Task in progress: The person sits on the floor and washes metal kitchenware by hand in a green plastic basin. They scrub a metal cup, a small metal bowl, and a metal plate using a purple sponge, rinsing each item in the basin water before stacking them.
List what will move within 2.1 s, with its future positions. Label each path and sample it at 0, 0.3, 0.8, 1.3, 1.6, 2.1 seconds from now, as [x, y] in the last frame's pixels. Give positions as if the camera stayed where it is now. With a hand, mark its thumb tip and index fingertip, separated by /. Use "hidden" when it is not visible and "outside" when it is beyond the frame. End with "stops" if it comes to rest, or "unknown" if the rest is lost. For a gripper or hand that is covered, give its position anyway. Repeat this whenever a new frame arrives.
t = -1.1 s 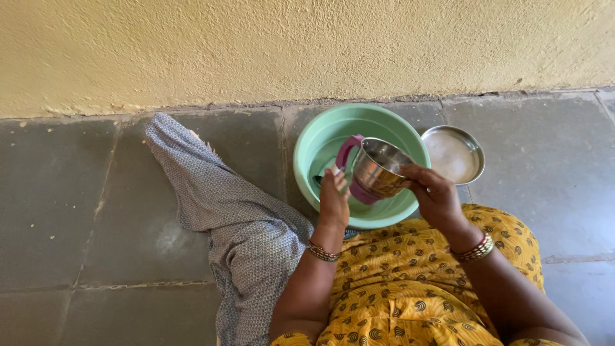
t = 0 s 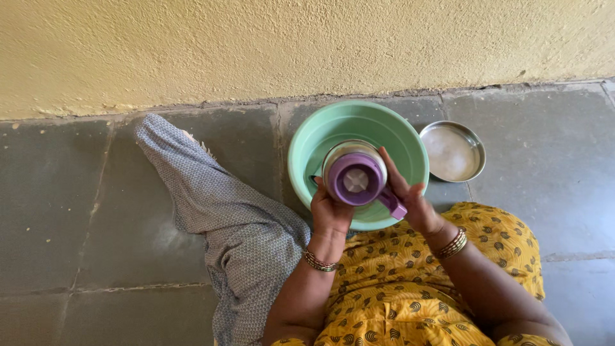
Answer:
steel mixer jar with purple base and handle: [356, 174] [346, 167] [354, 139] [362, 147] [353, 145] [353, 145]
left hand: [317, 179]/[336, 168] [316, 176]/[329, 165] [320, 164]/[319, 160] [345, 173]/[339, 166] stops
right hand: [426, 185]/[381, 153] [400, 198]/[379, 159] [380, 171]/[382, 156] [372, 170]/[375, 160] [410, 146]/[408, 142] [454, 173]/[462, 171]

